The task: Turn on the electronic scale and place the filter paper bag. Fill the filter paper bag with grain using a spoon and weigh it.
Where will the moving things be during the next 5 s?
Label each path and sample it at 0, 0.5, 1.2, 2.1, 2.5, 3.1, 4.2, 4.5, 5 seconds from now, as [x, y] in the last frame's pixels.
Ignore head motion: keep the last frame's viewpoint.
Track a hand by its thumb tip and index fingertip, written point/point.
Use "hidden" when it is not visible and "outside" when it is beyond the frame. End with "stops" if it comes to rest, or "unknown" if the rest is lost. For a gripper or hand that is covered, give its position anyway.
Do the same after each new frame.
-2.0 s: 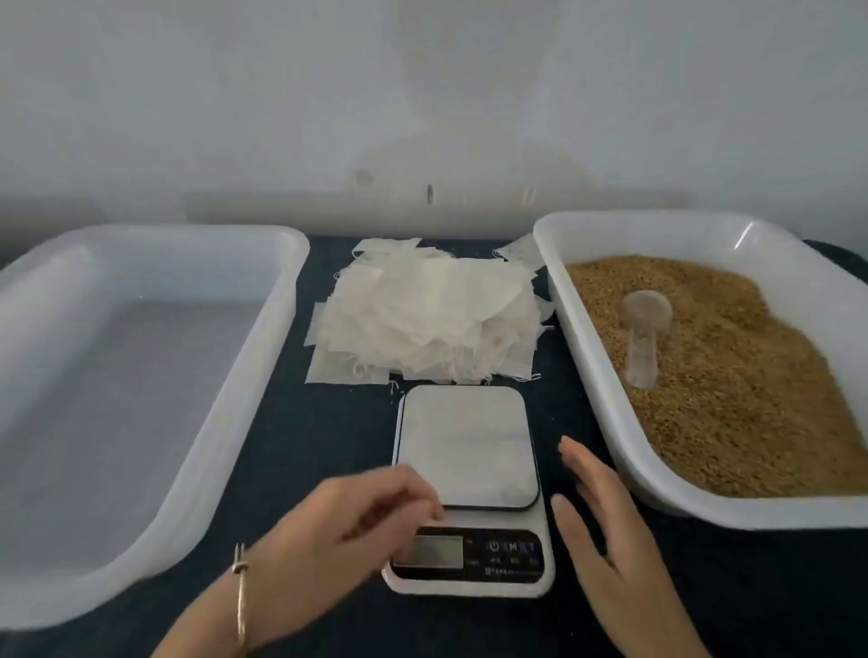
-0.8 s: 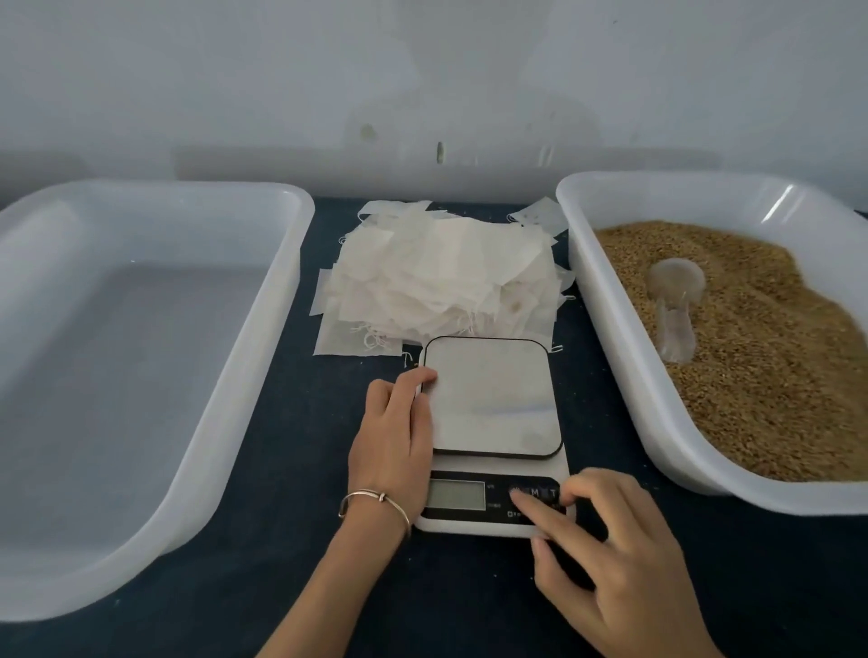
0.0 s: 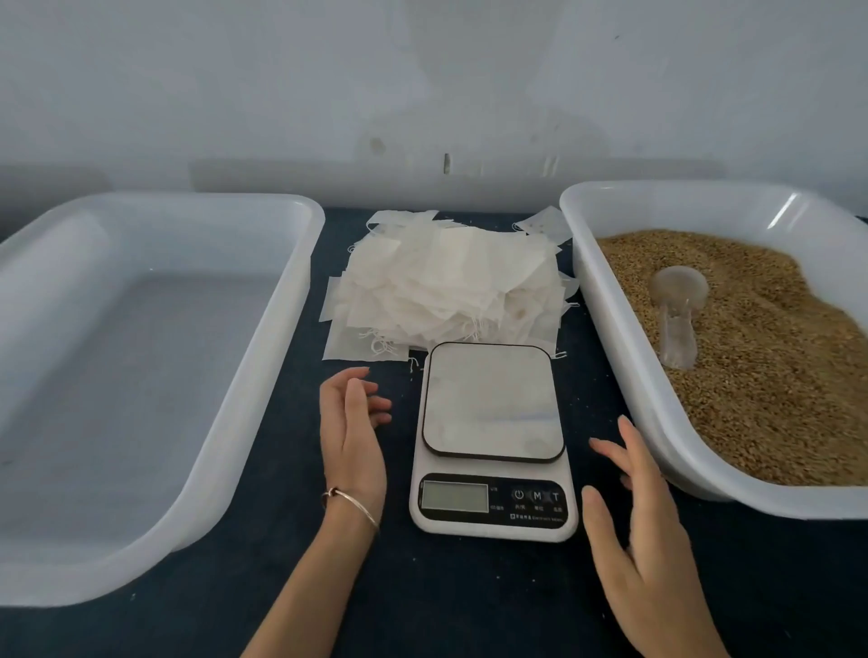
white filter paper bag: hidden hidden hidden hidden [435, 296] [420, 258] [574, 443] [582, 418] [594, 379]
left hand: [351, 382]/[370, 370] [366, 382]/[381, 374] [398, 387]/[404, 377] [416, 346]/[407, 320] [430, 286]/[429, 293] [365, 238]/[369, 241] [593, 401]/[605, 329] unknown
right hand: [583, 487]/[615, 409] [578, 496]/[599, 415] [571, 502]/[583, 422] [573, 479]/[582, 405] [569, 482]/[584, 408] [571, 506]/[564, 438] [593, 406]/[597, 406] unknown

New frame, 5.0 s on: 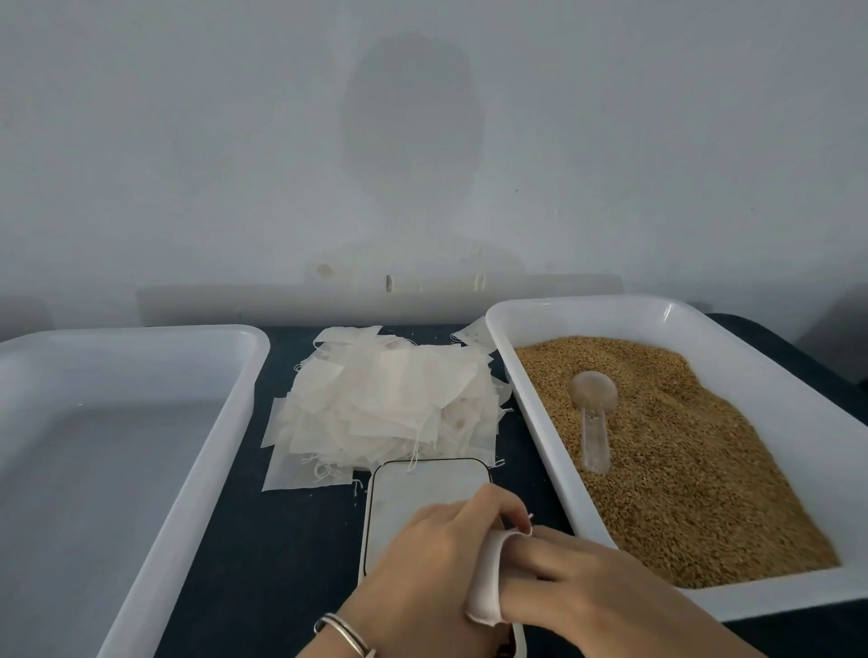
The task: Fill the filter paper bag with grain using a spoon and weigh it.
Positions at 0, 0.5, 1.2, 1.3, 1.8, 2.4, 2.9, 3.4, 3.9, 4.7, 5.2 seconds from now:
clear plastic scoop: [594, 415] [594, 415] [657, 417] [653, 421] [721, 415] [671, 445] [709, 430] [710, 418] [680, 413] [677, 391] [682, 382]
white filter paper bag: [514, 505] [522, 469] [588, 387] [591, 387] [627, 404] [611, 390] [540, 371] [565, 397] [559, 401] [573, 416] [572, 412]

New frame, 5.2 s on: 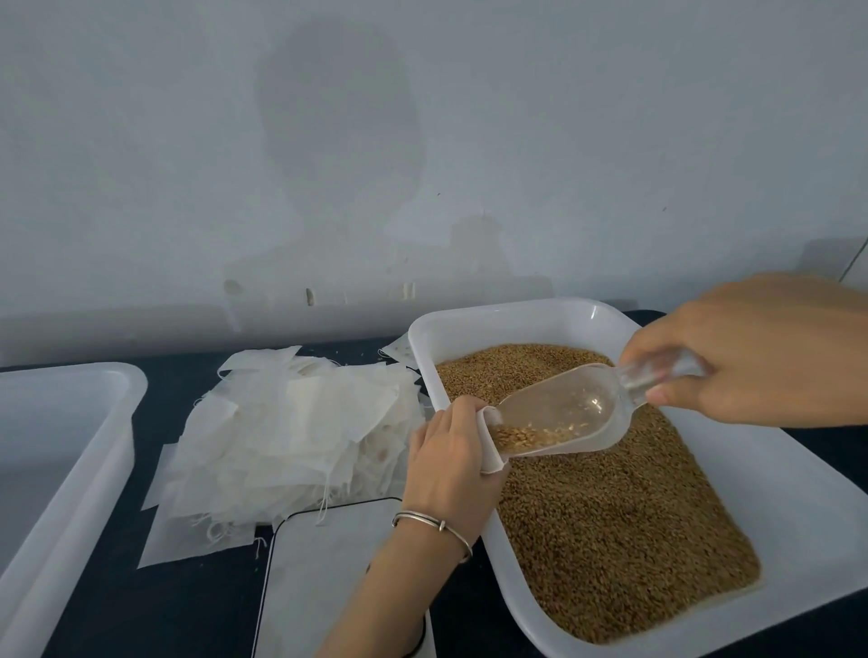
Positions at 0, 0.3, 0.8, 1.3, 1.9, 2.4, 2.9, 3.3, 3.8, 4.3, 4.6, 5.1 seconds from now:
clear plastic scoop: [597, 403] [596, 405] [554, 439] [525, 462] [527, 460] [529, 462] [528, 462] [529, 457] [526, 462] [531, 462] stops
white filter paper bag: [490, 442] [479, 439] [311, 496] [351, 518] [303, 509] [342, 523] [334, 565] [334, 565] [334, 565] [334, 565] [334, 565] [377, 557]
left hand: [504, 446]/[500, 413] [496, 443]/[493, 422] [350, 486]/[329, 464] [365, 522]/[361, 483] [308, 485]/[331, 473] [368, 514]/[366, 480] [99, 511]/[132, 514] [81, 546]/[114, 546] [97, 541]/[131, 541] [169, 531]/[199, 530] [179, 527]/[209, 530] [405, 590]/[378, 504]
right hand: [631, 402]/[600, 383] [633, 398]/[606, 391] [573, 466]/[577, 467] [545, 483]/[550, 486] [545, 483]/[551, 481] [543, 481]/[549, 480] [542, 482]/[550, 479] [555, 480]/[553, 461] [550, 484]/[547, 464] [545, 483]/[555, 457] [544, 492]/[553, 455] [540, 518]/[554, 483]

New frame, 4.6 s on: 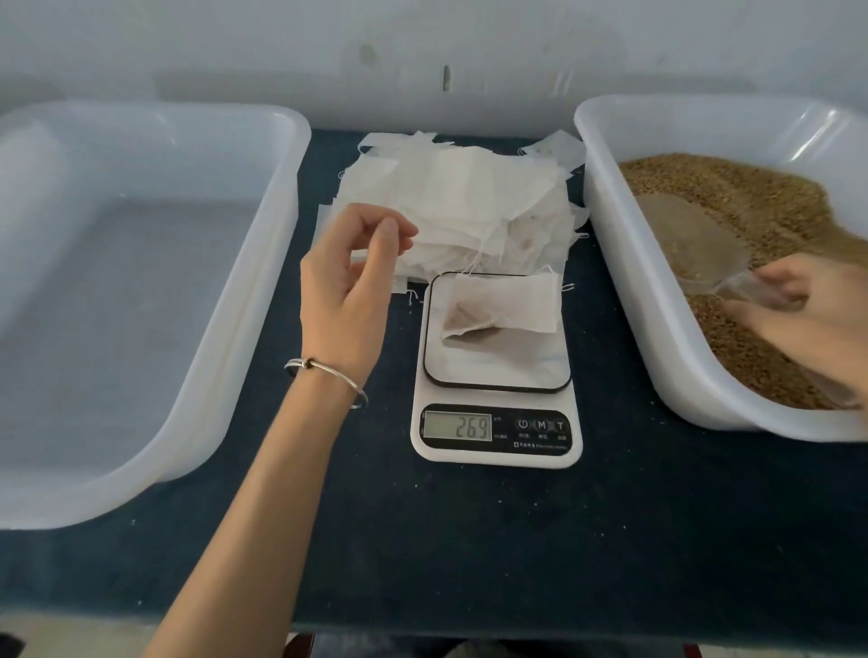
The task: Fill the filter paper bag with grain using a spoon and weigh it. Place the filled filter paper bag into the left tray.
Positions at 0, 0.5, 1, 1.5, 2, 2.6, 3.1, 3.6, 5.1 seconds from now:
white filter paper bag: [500, 307] [537, 311] [365, 135] [243, 176] [252, 170] [262, 162] stops
white filter paper bag: hidden hidden hidden [474, 181] [485, 184] [516, 236] [494, 279] [503, 266] [557, 308]
left hand: [382, 229]/[413, 231] [561, 341]/[542, 266] [350, 87]/[345, 98] [215, 164]/[219, 154] [267, 62]/[257, 30] [494, 242]/[521, 258] [513, 211]/[463, 308] [559, 295]/[553, 292] [558, 319]/[588, 284]
right hand: [720, 293]/[739, 261] [696, 323]/[718, 297] [580, 165]/[586, 162] [444, 223]/[452, 206] [473, 173]/[466, 180] [555, 229]/[580, 252] [494, 302]/[505, 241] [521, 295]/[513, 253] [549, 283]/[537, 300]

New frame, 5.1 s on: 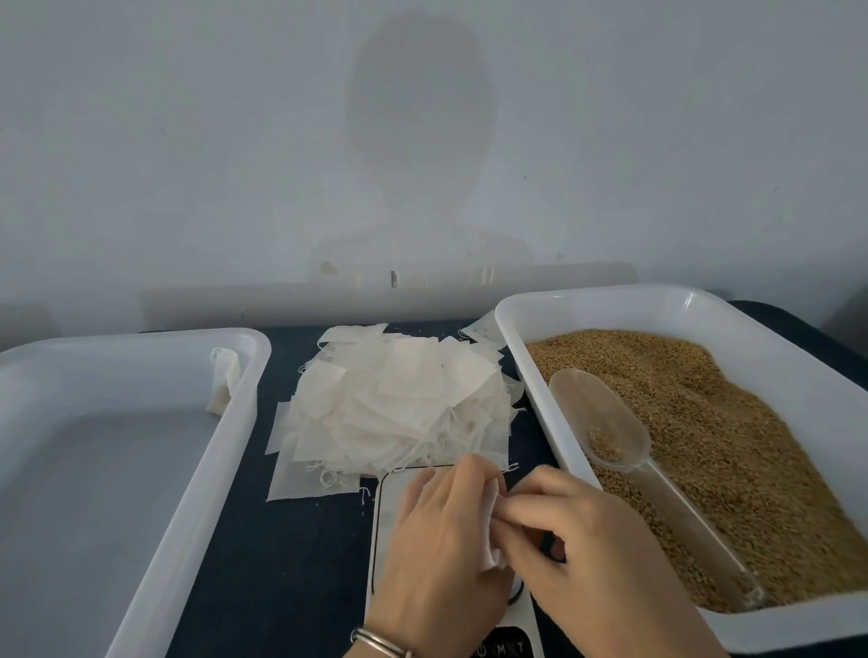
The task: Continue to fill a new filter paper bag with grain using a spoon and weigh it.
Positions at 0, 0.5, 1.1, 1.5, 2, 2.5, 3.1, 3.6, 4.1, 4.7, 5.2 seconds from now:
clear plastic scoop: [625, 448] [658, 461] [671, 438] [721, 441] [750, 443] [716, 432] [649, 422] [625, 402] [612, 397] [619, 401] [614, 409]
white filter paper bag: [490, 522] [619, 433] [522, 436] [535, 445] [535, 450] [559, 452] [532, 462] [524, 460] [519, 464] [439, 485] [446, 527]
left hand: [492, 533]/[507, 506] [657, 422]/[626, 388] [539, 442]/[538, 412] [559, 447]/[546, 416] [556, 459]/[542, 431] [570, 459]/[570, 422] [543, 469]/[537, 427] [535, 470]/[524, 423] [528, 473]/[522, 437] [466, 467]/[457, 433] [490, 478]/[472, 417]
right hand: [467, 518]/[466, 523] [647, 472]/[662, 489] [682, 440]/[667, 435] [743, 467]/[734, 447] [775, 470]/[783, 452] [814, 487]/[732, 406] [692, 446]/[637, 389] [638, 406]/[605, 374] [632, 374]/[582, 362] [631, 427]/[632, 419] [624, 440]/[629, 430]

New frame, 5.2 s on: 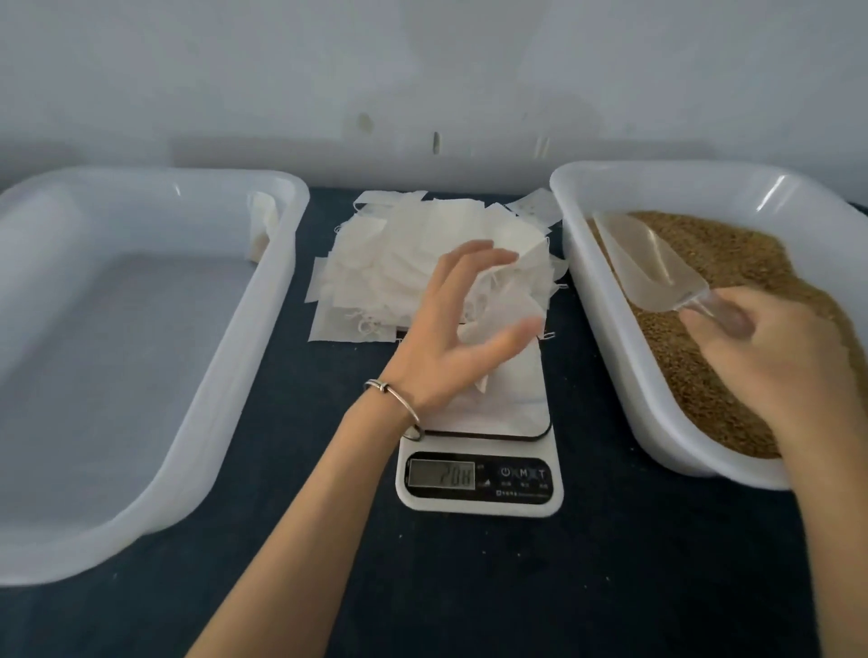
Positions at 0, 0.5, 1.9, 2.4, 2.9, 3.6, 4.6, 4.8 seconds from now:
clear plastic scoop: [671, 281] [668, 287] [704, 325] [734, 328] [764, 332] [744, 266] [634, 265] [635, 266]
white filter paper bag: [499, 323] [499, 323] [499, 323] [499, 323] [536, 351] [490, 331] stops
left hand: [540, 318]/[525, 263] [257, 263]/[286, 267] [388, 252]/[406, 251] [399, 263]/[418, 263] [582, 311]/[555, 320] [475, 316]/[474, 317] [482, 287]/[477, 304] [481, 291]/[480, 307]
right hand: [679, 308]/[684, 302] [677, 312]/[683, 309] [764, 392]/[756, 339] unknown

